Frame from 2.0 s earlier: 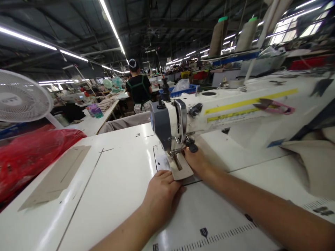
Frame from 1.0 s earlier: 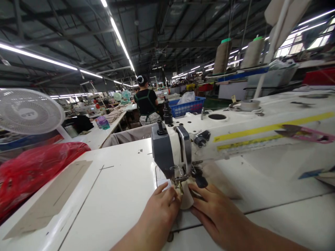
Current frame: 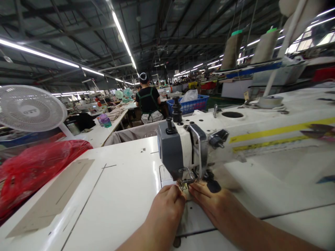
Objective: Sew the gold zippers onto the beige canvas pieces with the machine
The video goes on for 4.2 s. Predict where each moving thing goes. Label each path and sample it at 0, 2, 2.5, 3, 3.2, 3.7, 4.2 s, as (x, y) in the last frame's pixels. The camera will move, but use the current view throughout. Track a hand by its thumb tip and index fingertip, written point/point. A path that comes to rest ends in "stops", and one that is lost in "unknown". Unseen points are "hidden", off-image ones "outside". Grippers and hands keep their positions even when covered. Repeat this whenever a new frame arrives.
beige canvas piece with gold zipper and trim: (204, 183) (228, 233) (228, 232) (229, 231) (232, 226) (226, 215) (233, 213)
left hand: (186, 201)/(189, 200) (193, 217)/(184, 239) unknown

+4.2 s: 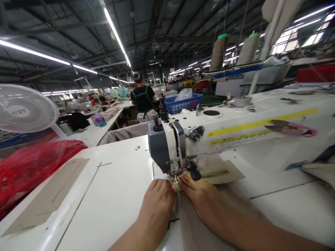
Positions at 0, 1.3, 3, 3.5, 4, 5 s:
beige canvas piece with gold zipper and trim: (215, 199) (209, 193) (204, 236) (216, 212) (214, 214) (212, 223)
left hand: (174, 193)/(176, 194) (171, 186)/(173, 188) (180, 194)/(182, 199) (171, 206)/(177, 205) (182, 220)/(185, 210) (172, 216)/(177, 199)
right hand: (186, 187)/(176, 186) (184, 179)/(177, 183) unknown

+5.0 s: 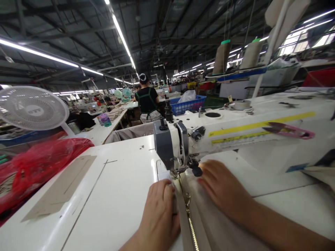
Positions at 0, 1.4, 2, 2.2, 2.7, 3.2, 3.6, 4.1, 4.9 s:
beige canvas piece with gold zipper and trim: (212, 216) (215, 209) (214, 206) (211, 198) (209, 193) (203, 199) (201, 195) (199, 193) (203, 183)
left hand: (174, 208)/(180, 194) (178, 206)/(188, 200) (179, 203)/(187, 200) (179, 198)/(187, 195) (175, 195)/(186, 191) (176, 195)/(183, 194) (174, 194)/(181, 193) stops
right hand: (200, 177)/(193, 173) (197, 230)/(185, 223) (198, 242)/(182, 224) (199, 232)/(183, 220) (193, 225)/(182, 213) (185, 180)/(184, 183) (184, 177)/(182, 180) (186, 172)/(186, 177) (194, 210)/(178, 194)

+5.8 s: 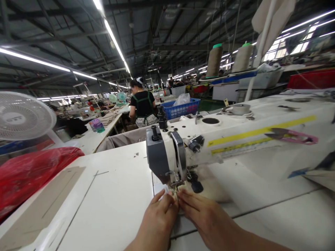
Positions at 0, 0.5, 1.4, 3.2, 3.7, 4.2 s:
beige canvas piece with gold zipper and trim: (204, 187) (202, 185) (195, 184) (202, 212) (215, 209) (211, 223)
left hand: (177, 208)/(183, 205) (174, 211)/(181, 206) (175, 200)/(177, 201) (165, 210)/(169, 228) (210, 234)/(215, 226) (171, 209)/(176, 203)
right hand: (190, 209)/(174, 202) (195, 205)/(178, 198) (185, 191)/(177, 198) unknown

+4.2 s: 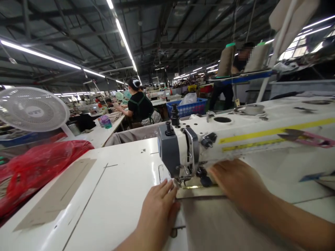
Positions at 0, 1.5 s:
left hand: (178, 200)/(183, 196) (179, 191)/(183, 193)
right hand: (204, 169)/(202, 173) (190, 186)/(184, 191)

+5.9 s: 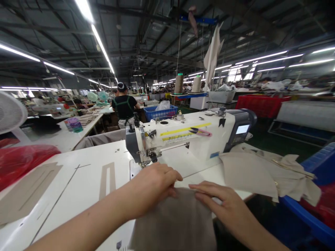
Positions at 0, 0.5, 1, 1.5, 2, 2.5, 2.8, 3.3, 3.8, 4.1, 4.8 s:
beige canvas piece with gold zipper: (175, 220) (175, 205) (178, 200) (171, 197) (172, 201) (172, 200) (174, 200) (173, 199) (171, 192) (171, 189) (173, 193)
beige slotted trim strip: (108, 183) (108, 183) (108, 183) (108, 185) (116, 222) (119, 214) (147, 205) (149, 201) (151, 189) (154, 184) (153, 189)
left hand: (177, 189)/(182, 187) (151, 208)/(154, 203) (161, 235)/(153, 178) (130, 223)/(124, 180) outside/(125, 237) (115, 207)/(128, 193) (146, 202)/(152, 194) (143, 196)/(152, 189) (144, 197)/(152, 183) (147, 198)/(153, 182) (139, 198)/(151, 185)
right hand: (197, 189)/(189, 191) (173, 231)/(168, 215) (178, 164)/(180, 163) (162, 200)/(150, 184) (159, 196)/(150, 183) (156, 193)/(150, 181) (160, 196)/(148, 184) (159, 195)/(149, 182) (152, 196)/(144, 183) (151, 196)/(145, 181) (155, 201)/(148, 181)

